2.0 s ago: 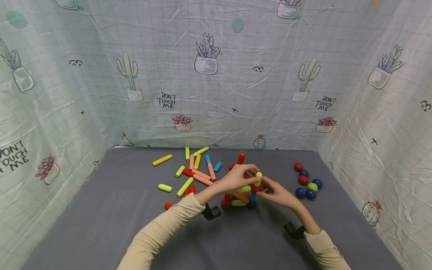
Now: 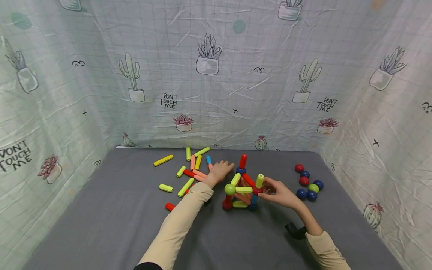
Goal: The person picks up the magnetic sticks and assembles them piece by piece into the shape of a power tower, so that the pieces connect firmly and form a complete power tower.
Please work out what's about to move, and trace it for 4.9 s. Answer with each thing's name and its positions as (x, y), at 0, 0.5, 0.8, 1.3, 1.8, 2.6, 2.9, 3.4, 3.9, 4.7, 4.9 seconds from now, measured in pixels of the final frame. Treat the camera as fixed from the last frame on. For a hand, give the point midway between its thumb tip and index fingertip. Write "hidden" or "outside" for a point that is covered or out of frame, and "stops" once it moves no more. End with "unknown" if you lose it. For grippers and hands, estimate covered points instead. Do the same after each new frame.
short red stick: hidden (228, 166) (233, 178) stops
red magnetic ball: (299, 168) (299, 168) (299, 168) (299, 168) (296, 166) (293, 163) (278, 155) (251, 149) (246, 151) stops
left hand: (230, 169) (230, 166) (233, 177) (233, 181) (234, 185) (234, 186) (234, 187) (234, 186) stops
right hand: (257, 191) (258, 192) (258, 192) (273, 173) (298, 160) (291, 164) (274, 155) (249, 151) (250, 150) (300, 167) (302, 171)

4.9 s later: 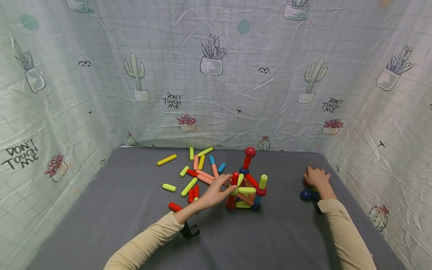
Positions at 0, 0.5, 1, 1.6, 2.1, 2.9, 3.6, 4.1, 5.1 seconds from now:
blue magnetic ball: (307, 172) (305, 173) (279, 159) (240, 170) (237, 170) (237, 170) (237, 170) (237, 170) (241, 165)
blue magnetic ball: (305, 195) (305, 195) (305, 195) (305, 195) (305, 195) (305, 195) (282, 170) (269, 176) (269, 167)
right hand: (306, 172) (303, 173) (275, 159) (238, 172) (251, 169) (303, 196) (281, 172) (266, 178) (261, 186)

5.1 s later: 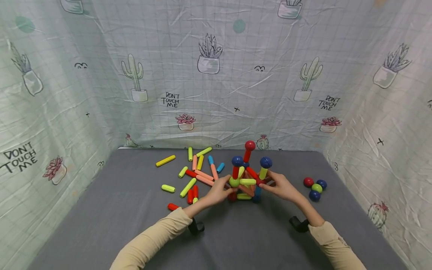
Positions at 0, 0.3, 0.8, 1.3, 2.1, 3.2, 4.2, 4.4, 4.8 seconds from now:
magnetic stick and ball tower: (248, 181) (248, 171) stops
short lime green stick: (263, 173) (263, 163) (261, 159) stops
short red stick: (236, 172) (237, 162) (236, 159) (236, 159) (236, 159) hidden hidden hidden (236, 158)
red magnetic ball: (250, 146) (250, 137) stops
blue magnetic ball: (238, 161) (238, 151) (238, 147) stops
blue magnetic ball: (266, 163) (265, 153) (264, 148) stops
long salmon pink stick: (205, 181) (205, 181) (205, 181) (205, 181) (209, 182) (253, 154) (251, 157) stops
left hand: (236, 187) (237, 176) (222, 174) (205, 180) (209, 180) (250, 157) (250, 154) (245, 152) (233, 169)
right hand: (258, 182) (258, 171) (261, 156) (260, 146) (261, 148) (261, 148) (260, 148) (262, 152) (260, 160)

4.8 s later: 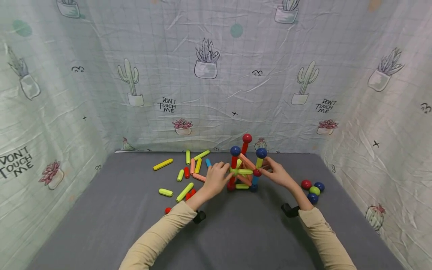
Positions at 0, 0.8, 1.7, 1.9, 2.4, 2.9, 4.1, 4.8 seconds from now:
short lime green stick: (259, 163) (238, 168) (237, 169) (237, 169) (237, 169) (237, 169) hidden hidden
red magnetic ball: (247, 138) (265, 154) stops
blue magnetic ball: (235, 151) (244, 142) stops
blue magnetic ball: (261, 153) (240, 159) stops
long salmon pink stick: (247, 162) (242, 151) (242, 151) (242, 151) (242, 151) (242, 151) hidden hidden
long salmon pink stick: (212, 174) (212, 174) (212, 174) (211, 176) (211, 178) (221, 154) (259, 158) hidden
left hand: (230, 173) (234, 161) (212, 178) (210, 178) (210, 179) (222, 157) (260, 160) (248, 161)
right hand: (258, 164) (242, 175) (265, 150) stops

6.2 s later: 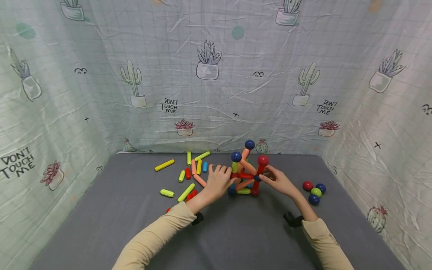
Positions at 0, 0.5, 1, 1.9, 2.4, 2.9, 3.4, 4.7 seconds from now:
short lime green stick: (235, 167) (233, 159) stops
red magnetic ball: (263, 160) (237, 167) (237, 166) (237, 166) hidden hidden hidden hidden
blue magnetic ball: (250, 145) (260, 158) (260, 158) (260, 157) (260, 157) (260, 157) (260, 157) (262, 153)
blue magnetic ball: (236, 157) (236, 149) stops
long salmon pink stick: (248, 167) (237, 158) (237, 158) hidden hidden hidden hidden hidden
long salmon pink stick: (200, 181) (200, 181) (204, 184) (240, 146) (258, 156) (261, 168) hidden hidden
left hand: (232, 176) (228, 166) (202, 182) (239, 153) (253, 162) (255, 172) (252, 176) (249, 167)
right hand: (259, 173) (246, 183) (264, 153) (260, 152) (260, 153) (260, 155) (259, 154) (261, 150)

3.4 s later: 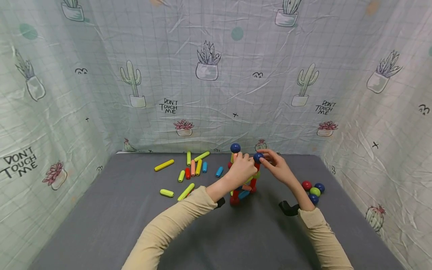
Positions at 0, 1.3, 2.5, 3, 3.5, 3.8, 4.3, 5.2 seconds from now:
short red stick: (188, 173) (188, 173) hidden hidden (199, 152) (237, 151) (251, 158) (254, 163)
left hand: (251, 176) (248, 168) (196, 167) (188, 173) (198, 157) (239, 155) (255, 160) (253, 166)
right hand: (258, 155) (260, 151) (256, 168) (257, 171) (263, 158) (261, 157) (260, 157) (260, 161)

